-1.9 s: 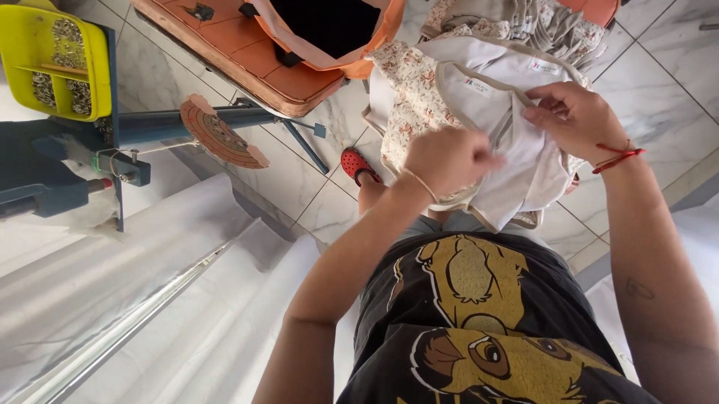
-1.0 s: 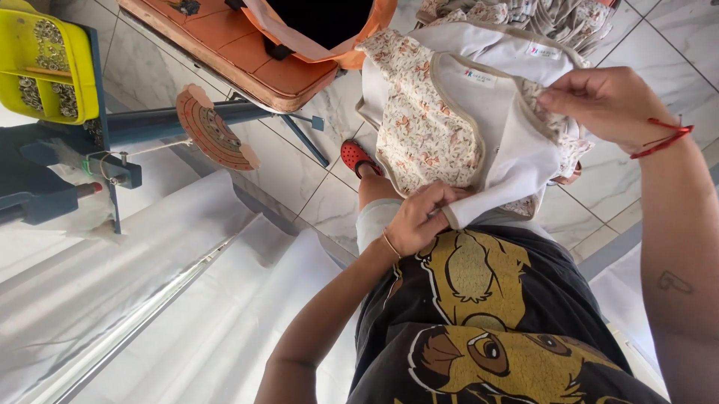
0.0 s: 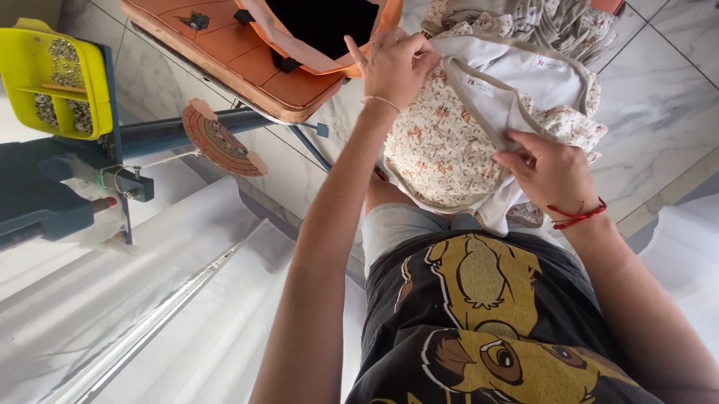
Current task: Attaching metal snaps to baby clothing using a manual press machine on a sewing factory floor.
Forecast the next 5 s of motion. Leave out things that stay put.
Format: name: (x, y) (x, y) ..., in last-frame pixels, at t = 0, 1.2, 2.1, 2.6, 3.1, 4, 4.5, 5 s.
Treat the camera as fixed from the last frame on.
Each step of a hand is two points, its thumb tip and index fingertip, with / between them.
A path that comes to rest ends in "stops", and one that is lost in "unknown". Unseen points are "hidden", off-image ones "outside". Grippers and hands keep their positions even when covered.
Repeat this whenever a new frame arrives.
floral baby bodysuit with white lining: (472, 140) (482, 125) (475, 129) (476, 140) (481, 141) (474, 123) (397, 131) (183, 251)
left hand: (434, 54)/(427, 58) (512, 176)/(484, 161) (506, 172)/(495, 163) (433, 59)/(441, 41) (442, 65)/(434, 59) (499, 165)/(491, 156) (403, 179)/(409, 174) (143, 237)/(156, 230)
right hand: (500, 158)/(501, 136) (510, 158)/(507, 154) (502, 145)/(506, 129) (507, 141)/(511, 138) (505, 155)/(509, 149) (519, 143)/(508, 129) (430, 163)/(426, 161) (148, 220)/(153, 214)

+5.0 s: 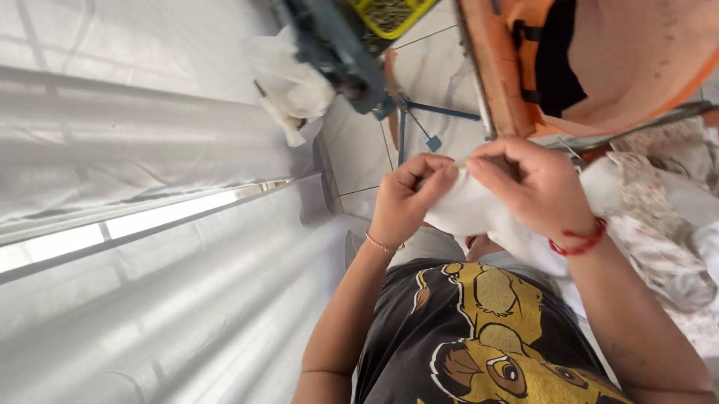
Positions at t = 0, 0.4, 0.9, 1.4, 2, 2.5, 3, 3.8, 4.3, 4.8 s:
floral baby bodysuit with white lining: (477, 211) (401, 144) (386, 135) (397, 145) (383, 122) (384, 126) (389, 123) (344, 118) (361, 116) (360, 122)
left hand: (452, 173)/(455, 172) (375, 120)/(377, 124) (373, 129)/(375, 129) (369, 119)/(372, 120) (368, 111)/(371, 117) (368, 114)/(372, 119) (371, 118)/(375, 121) (369, 134)/(376, 141) (379, 134)/(380, 137) (379, 138)/(380, 141)
right hand: (475, 165)/(474, 162) (393, 103)/(395, 102) (397, 112)/(391, 104) (400, 104)/(400, 97) (391, 94)/(405, 100) (400, 92)/(408, 101) (405, 100)/(413, 106) outside (394, 68)/(397, 86) (391, 76)/(378, 88)

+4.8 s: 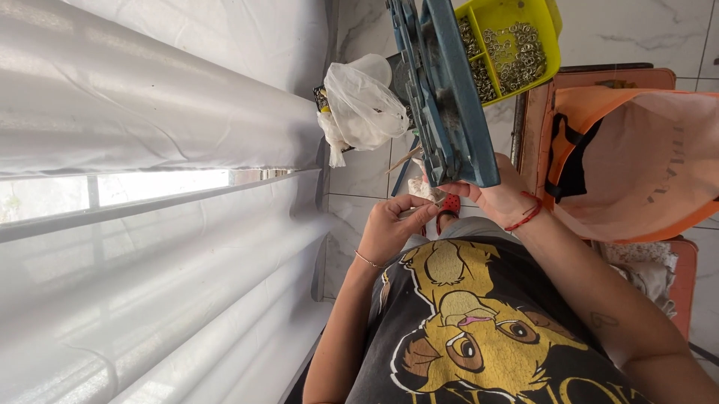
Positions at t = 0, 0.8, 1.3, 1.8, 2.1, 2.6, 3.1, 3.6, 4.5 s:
floral baby bodysuit with white lining: (425, 186) (419, 181) (416, 188) (414, 192) (413, 203) (411, 245) (433, 281) outside outside
left hand: (440, 209)/(436, 208) (430, 207)/(429, 212) (423, 211)/(423, 215) (423, 220)/(421, 219) (421, 231)/(419, 227) (420, 283)/(421, 275) (392, 280)/(391, 270) outside outside
right hand: (465, 152)/(446, 155) (496, 45)/(495, 43) (502, 46)/(502, 47) (440, 154)/(446, 141) (435, 163)/(441, 150) (469, 226)/(445, 203) (501, 288)/(505, 267) outside outside

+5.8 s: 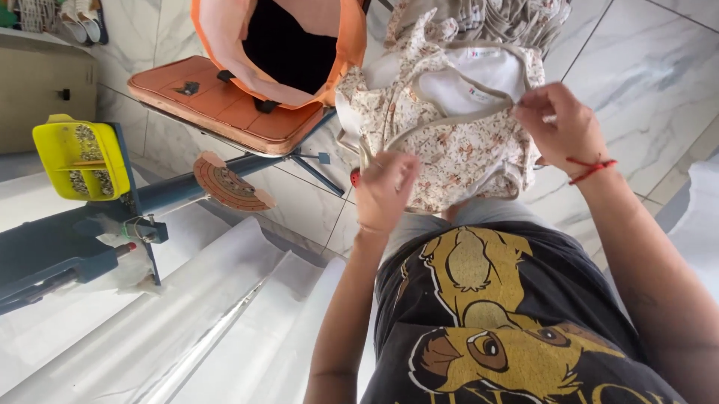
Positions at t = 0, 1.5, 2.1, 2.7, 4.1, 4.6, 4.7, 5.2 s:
floral baby bodysuit with white lining: (455, 140) (429, 126) (438, 124) (439, 121) (434, 139) stops
left hand: (419, 164)/(418, 166) (438, 172)/(439, 172) (368, 135)/(365, 135) (427, 166)/(417, 166) (392, 66)/(395, 82) (409, 92)/(403, 83) (408, 92)/(403, 84) (404, 93)/(397, 87)
right hand: (519, 115)/(524, 109) (448, 84)/(443, 74) (444, 55)/(444, 52) (511, 133)/(495, 124) (407, 96)/(415, 96) (407, 98)/(414, 98) (408, 99)/(415, 99) (409, 90)/(416, 91)

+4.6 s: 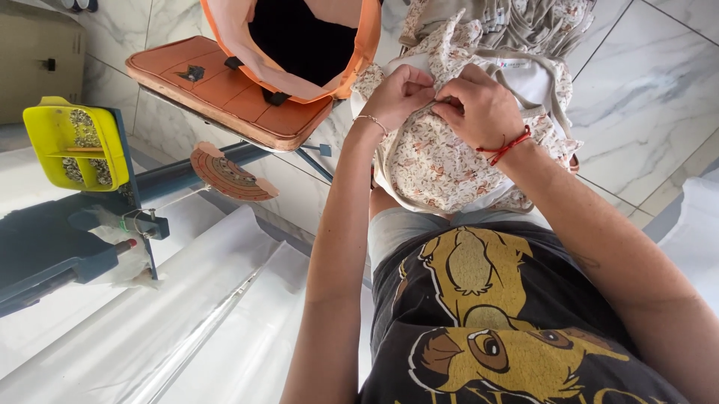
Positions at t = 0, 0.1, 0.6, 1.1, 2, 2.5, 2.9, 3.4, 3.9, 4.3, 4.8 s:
floral baby bodysuit with white lining: (458, 146) (459, 146) (458, 146) (473, 134) (465, 130) (382, 161) (214, 228) (179, 263) (173, 256) (171, 235) (172, 234)
left hand: (437, 94)/(430, 84) (436, 94)/(430, 84) (434, 96)/(427, 89) (427, 97)/(421, 94) (431, 103)/(426, 99) (346, 156)/(368, 151) (162, 276)/(185, 229) (158, 256)/(167, 251) (155, 253)/(161, 249) (141, 244)/(149, 241) (143, 242)/(151, 241)
right hand: (435, 100)/(443, 101) (436, 102)/(444, 103) (438, 92)/(446, 95) (537, 114)/(536, 111) (425, 111)/(426, 106) (375, 146)/(375, 142) (263, 239)/(259, 235) (191, 241)/(198, 232) (155, 241)/(158, 232) (157, 212)/(163, 206) (160, 211)/(171, 204)

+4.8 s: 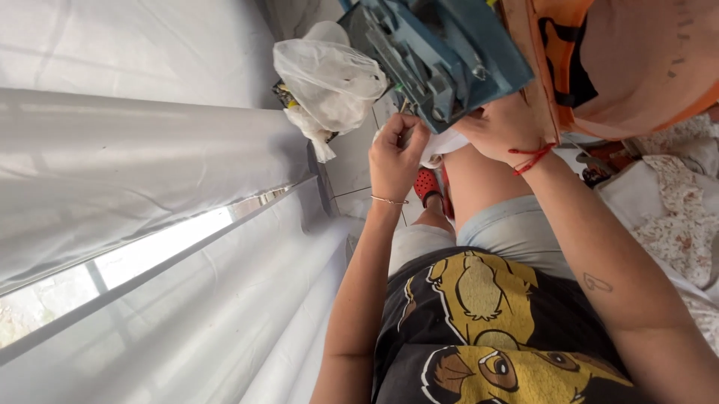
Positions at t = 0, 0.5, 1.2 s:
floral baby bodysuit with white lining: (445, 144) (440, 138) (471, 196)
left hand: (423, 126)/(421, 130) (421, 128)/(421, 132) (423, 156)/(426, 162)
right hand: (452, 111)/(463, 114) (451, 118)/(477, 130) (531, 239)/(513, 225)

